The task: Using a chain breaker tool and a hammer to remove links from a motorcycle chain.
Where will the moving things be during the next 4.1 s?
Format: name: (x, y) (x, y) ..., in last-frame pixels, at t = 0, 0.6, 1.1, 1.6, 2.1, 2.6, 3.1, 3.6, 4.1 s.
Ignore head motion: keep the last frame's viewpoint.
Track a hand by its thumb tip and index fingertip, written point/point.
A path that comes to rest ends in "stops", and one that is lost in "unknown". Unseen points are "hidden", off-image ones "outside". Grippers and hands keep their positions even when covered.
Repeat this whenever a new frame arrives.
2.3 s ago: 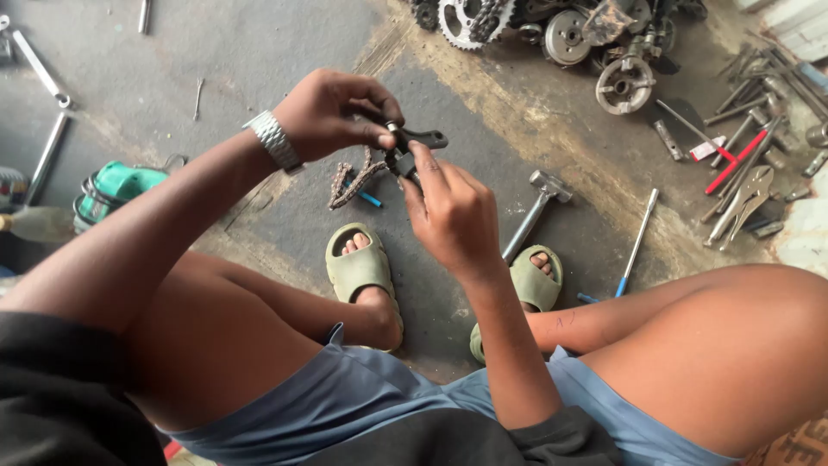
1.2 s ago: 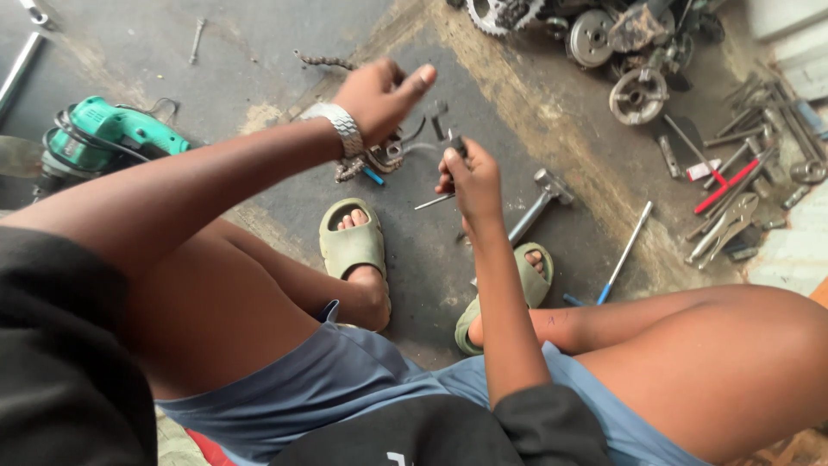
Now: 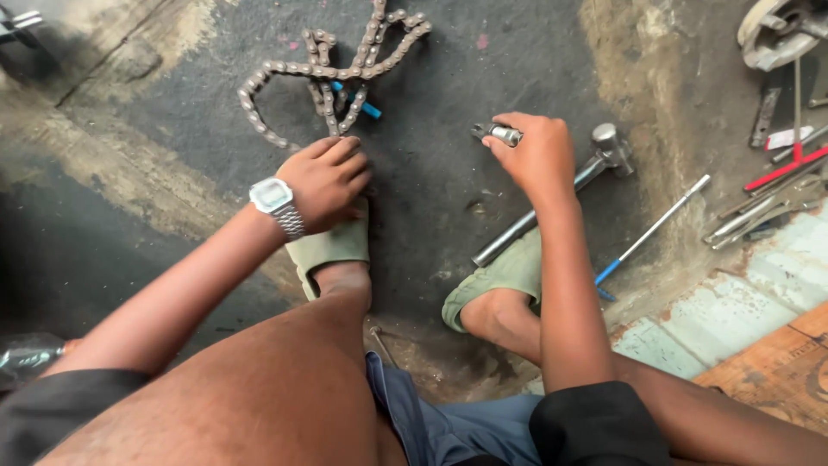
rusty motorcycle chain: (339, 73) (346, 102) (340, 103) (340, 103) (348, 98) (346, 101) (347, 106) (348, 100) (359, 86)
left hand: (355, 215)/(363, 173) (462, 126)/(479, 96) (470, 133)/(469, 121) (472, 132)/(467, 122) (472, 134)/(464, 125) (472, 132)/(480, 100) (471, 131)/(483, 114) (465, 134)/(483, 113) (473, 146)/(490, 121)

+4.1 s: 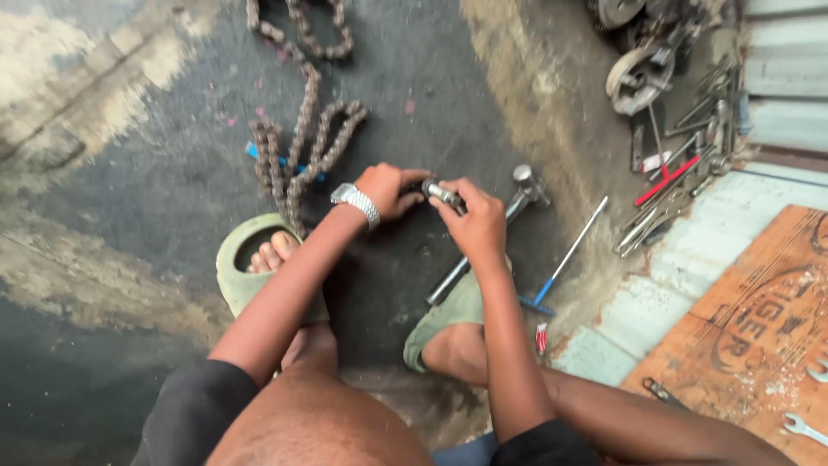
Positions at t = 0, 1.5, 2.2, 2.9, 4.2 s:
chain breaker tool: (439, 193) (444, 190) (441, 189) (436, 190) (461, 186)
rusty motorcycle chain: (301, 149) (312, 158) (310, 156) (311, 154) (329, 155)
right hand: (432, 199)/(446, 188) (462, 218)/(453, 169) (471, 224)/(461, 188) (431, 211)/(434, 179) (484, 170)/(473, 173)

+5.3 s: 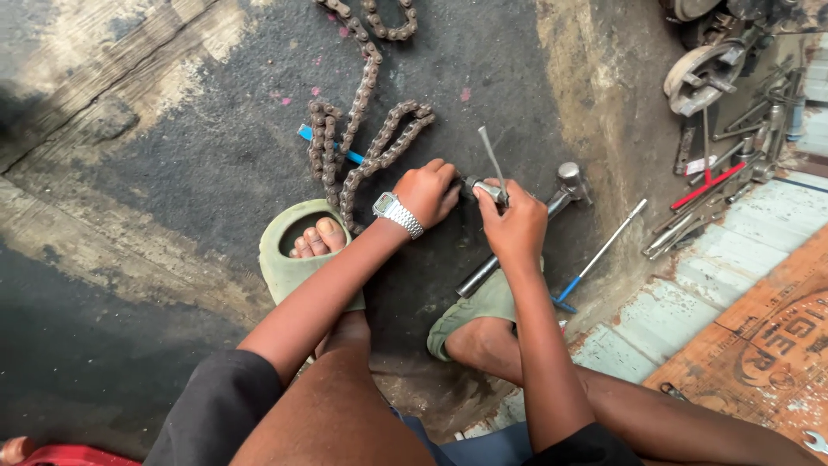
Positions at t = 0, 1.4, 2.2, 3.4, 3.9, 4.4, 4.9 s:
left hand: (457, 188)/(450, 177) (452, 204)/(460, 168) (445, 205)/(457, 177) (446, 218)/(456, 175) (452, 213)/(460, 173) (453, 209)/(461, 172) (460, 218)/(470, 165)

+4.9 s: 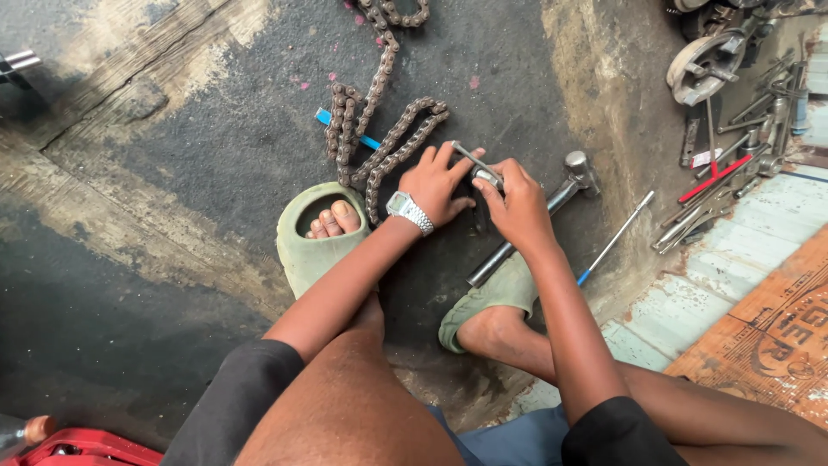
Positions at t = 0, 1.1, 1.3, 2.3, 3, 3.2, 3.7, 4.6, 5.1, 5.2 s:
chain breaker tool: (484, 176) (475, 178) (476, 175) (466, 162) (471, 175) (475, 175) (475, 178) (476, 181) stops
rusty motorcycle chain: (371, 132) (366, 138) (367, 133) (351, 145) (360, 141) (360, 128) (368, 134) (369, 132) (358, 129) (360, 130)
left hand: (467, 202)/(477, 148) (458, 191)/(474, 161) (461, 189)/(468, 155) (379, 264)/(374, 246) (449, 194)/(458, 137) (465, 189)/(492, 145) (464, 188)/(476, 166) (464, 189)/(476, 166) (467, 189)/(476, 169) (468, 192)/(477, 174)
right hand: (478, 179)/(492, 176) (479, 188)/(491, 173) (481, 187)/(492, 174) (480, 162)/(496, 159) (468, 181)/(478, 165) (469, 182)/(484, 169) (476, 186)/(491, 179) (483, 205)/(496, 165) (492, 192)/(497, 161) (495, 191)/(507, 163)

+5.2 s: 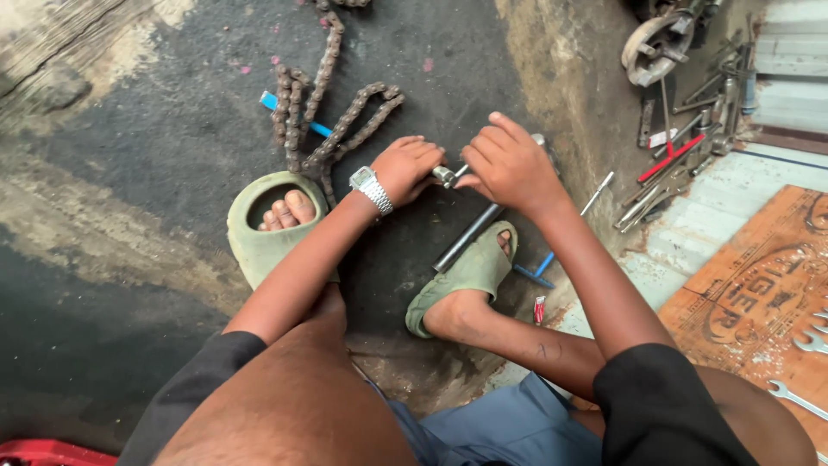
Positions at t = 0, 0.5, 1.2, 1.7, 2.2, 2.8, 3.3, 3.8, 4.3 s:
chain breaker tool: (444, 175) (446, 168) (439, 153) (421, 127) (421, 125) (423, 134) (418, 123) stops
rusty motorcycle chain: (321, 123) (322, 123) (320, 108) (348, 96) (346, 97) (348, 100) (337, 103) stops
steel hammer: (492, 214) (492, 214) (513, 181) (543, 196) (508, 188) (514, 200) (506, 206) (505, 221) (508, 222)
left hand: (436, 183)/(443, 165) (438, 174)/(445, 156) (434, 151)/(435, 138) (401, 130)/(416, 104) (400, 128)/(419, 101) (407, 139)/(422, 108) (411, 136)/(416, 109) stops
right hand: (460, 181)/(470, 153) (449, 173)/(477, 167) (479, 183)/(512, 184) (528, 189)/(515, 189) (468, 199)/(480, 199) (483, 201)/(487, 213) (468, 226)/(476, 230) (467, 227)/(481, 236) (461, 221)/(467, 241)

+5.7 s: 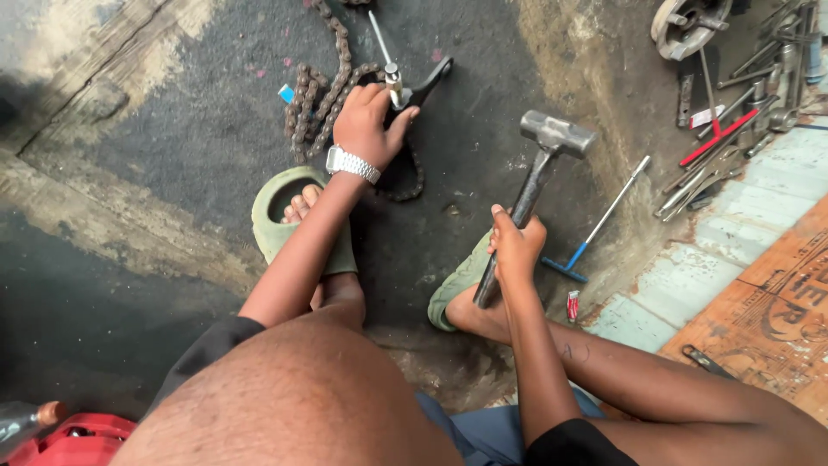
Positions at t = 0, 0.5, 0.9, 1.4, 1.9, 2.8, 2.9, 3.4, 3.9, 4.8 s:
chain breaker tool: (399, 91) (405, 87) (405, 91) (403, 91) (403, 93) (406, 130) (408, 123) (414, 116) stops
steel hammer: (528, 194) (515, 194) (504, 198) (498, 196) stops
left hand: (414, 108)/(396, 88) (409, 102)/(399, 99) (409, 102)/(394, 101) (412, 112)/(387, 104) (411, 114)/(389, 103) (389, 137)/(401, 109) (392, 133)/(403, 104) (406, 132)/(402, 109) (394, 158)/(394, 140) (388, 190)/(399, 161)
right hand: (496, 207)/(504, 216) (490, 197)/(495, 207) (481, 201)/(486, 225) (473, 205)/(480, 233) (473, 205)/(478, 234) (401, 171)/(403, 145) (402, 160)/(406, 143) (417, 172)/(429, 171) (414, 179)/(423, 172) (412, 193)/(410, 165)

